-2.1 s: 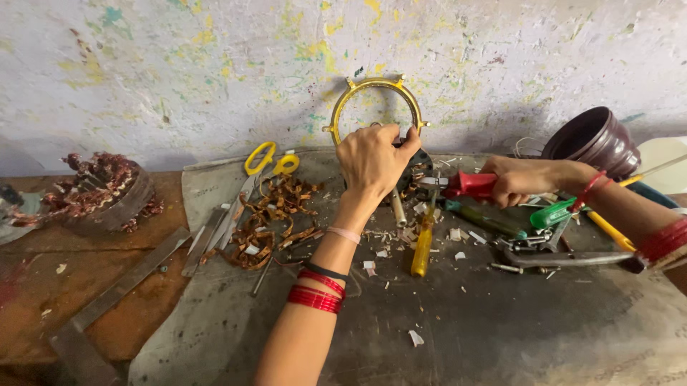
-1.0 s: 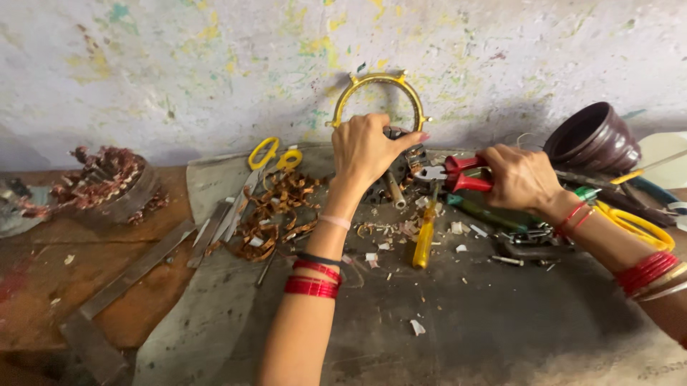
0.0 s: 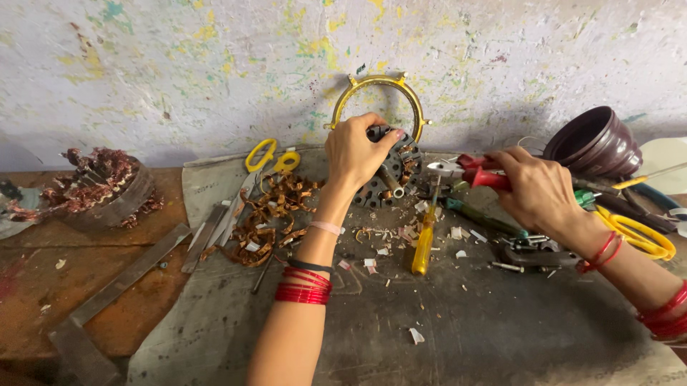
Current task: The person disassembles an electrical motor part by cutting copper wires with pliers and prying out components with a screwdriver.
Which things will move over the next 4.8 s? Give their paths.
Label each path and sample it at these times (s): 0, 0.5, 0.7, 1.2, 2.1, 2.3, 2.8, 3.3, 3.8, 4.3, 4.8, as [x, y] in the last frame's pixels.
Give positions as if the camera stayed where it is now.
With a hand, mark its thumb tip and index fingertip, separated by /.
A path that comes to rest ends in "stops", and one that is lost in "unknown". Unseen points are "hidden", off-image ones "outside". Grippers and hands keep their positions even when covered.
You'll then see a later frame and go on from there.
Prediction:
red-handled cutting pliers: [470, 172] [458, 173] [457, 173] [456, 180] [458, 184] [462, 187] [459, 180] stops
round slotted motor stator with shaft: [386, 169] [396, 173] [396, 173] [402, 175] [410, 177] [409, 175] [407, 173] [410, 174] [414, 174] [417, 175] [407, 172]
left hand: [403, 131]/[386, 126] [415, 139]/[398, 133] [418, 142]/[400, 136] [417, 141]/[399, 140] [417, 145]/[414, 139] [415, 143]/[411, 136] [407, 144]/[403, 131] [407, 155]/[408, 133] [415, 163]/[414, 139] [418, 167]/[417, 138] [407, 143]/[394, 127]
right hand: [504, 193]/[492, 155] [491, 186]/[477, 147] [488, 185]/[475, 152] [484, 197]/[488, 165] [466, 208]/[489, 162] [470, 212]/[492, 169] [475, 207]/[499, 174] [473, 209]/[494, 174] [468, 204]/[487, 170] [477, 194]/[488, 182] [462, 187]/[480, 177]

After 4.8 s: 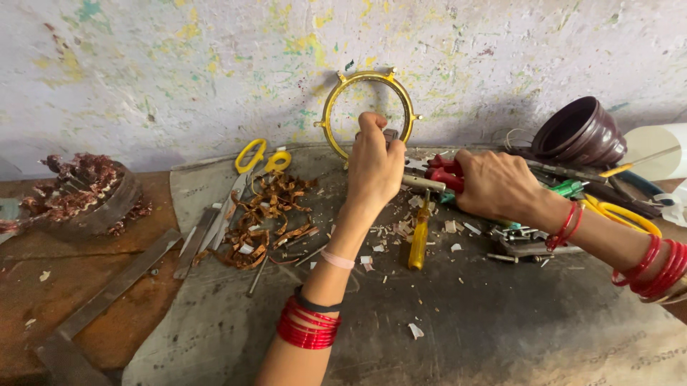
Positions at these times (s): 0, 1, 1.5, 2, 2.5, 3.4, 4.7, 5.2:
red-handled cutting pliers: [442, 172] [460, 169] [452, 174] [447, 174] [451, 181] [453, 184] [443, 141] [438, 145]
round slotted motor stator with shaft: [395, 167] [375, 170] [381, 173] [385, 173] [390, 177] [384, 170] [375, 165] [372, 166]
left hand: [394, 138]/[380, 122] [386, 123]/[370, 144] [399, 128]/[383, 144] [406, 134]/[388, 147] [415, 146]/[397, 150] [405, 139]/[372, 147] [382, 120]/[361, 141] [384, 121]/[360, 149]
right hand: [449, 180]/[467, 170] [473, 182]/[485, 164] [459, 194]/[474, 162] [462, 194]/[466, 163] [461, 194]/[455, 173] [462, 200]/[461, 207] [476, 146]/[462, 92] [472, 135]/[447, 92]

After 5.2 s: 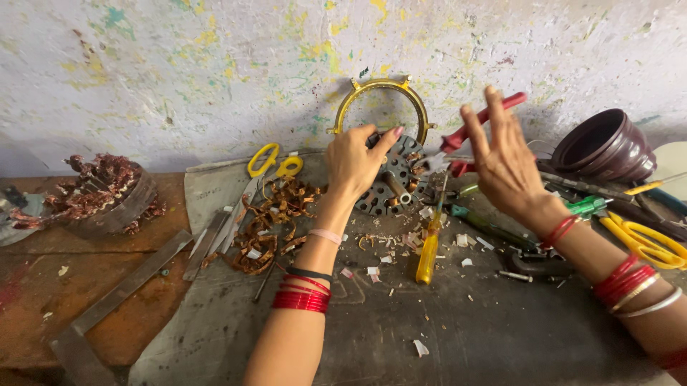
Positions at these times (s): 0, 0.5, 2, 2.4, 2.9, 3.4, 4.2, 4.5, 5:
red-handled cutting pliers: [455, 154] [454, 158] [459, 171] [458, 169] [477, 172] [464, 185] [459, 185] [461, 185] [477, 196]
round slotted motor stator with shaft: [386, 174] [389, 175] [391, 174] [389, 176] [397, 178] [400, 177] [405, 179] [406, 180] [407, 186]
left hand: [400, 130]/[375, 157] [400, 130]/[377, 152] [407, 134]/[379, 150] [403, 134]/[383, 142] [411, 140]/[388, 153] [408, 139]/[388, 152] [417, 141]/[395, 155] [416, 142]/[396, 154] [432, 155]/[398, 166]
right hand: [491, 145]/[465, 101] [456, 167]/[468, 125] [483, 178]/[476, 149] [474, 182]/[471, 148] [497, 195]/[498, 161] [467, 226]/[478, 171] [462, 225]/[482, 171] [466, 204]/[489, 182] [510, 223]/[493, 214]

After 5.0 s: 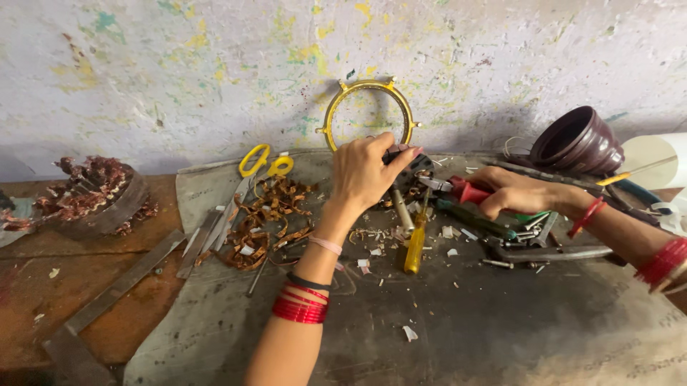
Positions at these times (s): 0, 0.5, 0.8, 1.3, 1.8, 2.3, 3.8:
red-handled cutting pliers: [462, 190] [483, 159] [484, 165] [469, 158] [462, 147] stops
round slotted motor stator with shaft: [395, 180] [390, 175] [390, 172] [387, 169] stops
left hand: [418, 150]/[386, 162] [401, 140]/[375, 154] [401, 142]/[388, 139] [387, 132]/[381, 141] [387, 130]/[379, 140] [387, 128]/[376, 141] [382, 131]/[379, 137]
right hand: [493, 214]/[477, 206] [494, 186]/[496, 164] [495, 193]/[495, 162] [483, 171]/[486, 161] [474, 156]/[463, 142] [474, 153]/[469, 144] [469, 144]/[469, 139]

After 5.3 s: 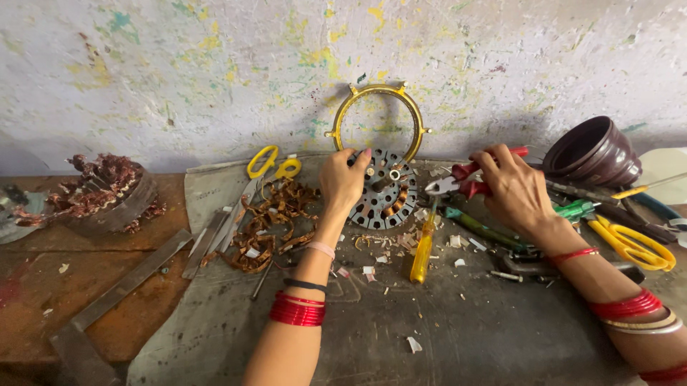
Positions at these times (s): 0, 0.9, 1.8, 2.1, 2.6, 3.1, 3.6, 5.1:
red-handled cutting pliers: [466, 180] [472, 173] [473, 188] [476, 193] [476, 185] [461, 178] [454, 182] [460, 181]
round slotted motor stator with shaft: [380, 191] [380, 191] [381, 192] [381, 191] [377, 192] [378, 191] [376, 186] [391, 182]
left hand: [370, 152]/[360, 156] [405, 192]/[392, 134] [398, 185]/[379, 143] [397, 182]/[377, 143] [401, 196]/[361, 152] [367, 139]/[362, 147] [361, 142]/[357, 163] [386, 142]/[380, 166]
right hand: [482, 189]/[475, 155] [484, 186]/[485, 156] [478, 204]/[479, 165] [478, 211]/[477, 172] [497, 195]/[484, 168] [480, 188]/[472, 165] [467, 197]/[466, 166] [477, 198]/[472, 165]

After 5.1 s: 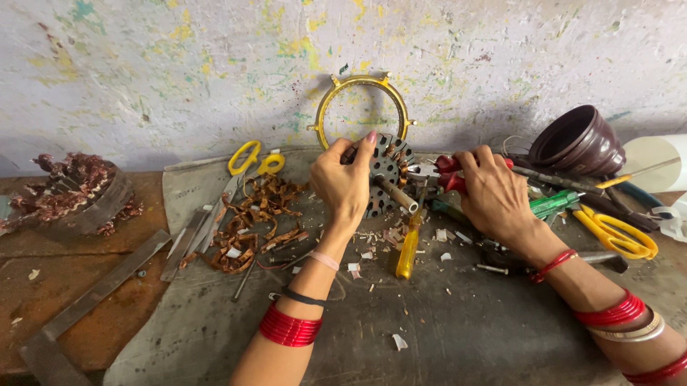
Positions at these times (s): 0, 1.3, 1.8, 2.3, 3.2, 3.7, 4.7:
right hand: [465, 189]/[460, 156] [465, 189]/[460, 159] [463, 190]/[460, 160] [460, 195]/[464, 173] [461, 191]/[461, 168] [459, 190]/[466, 163] [470, 181]/[470, 158]

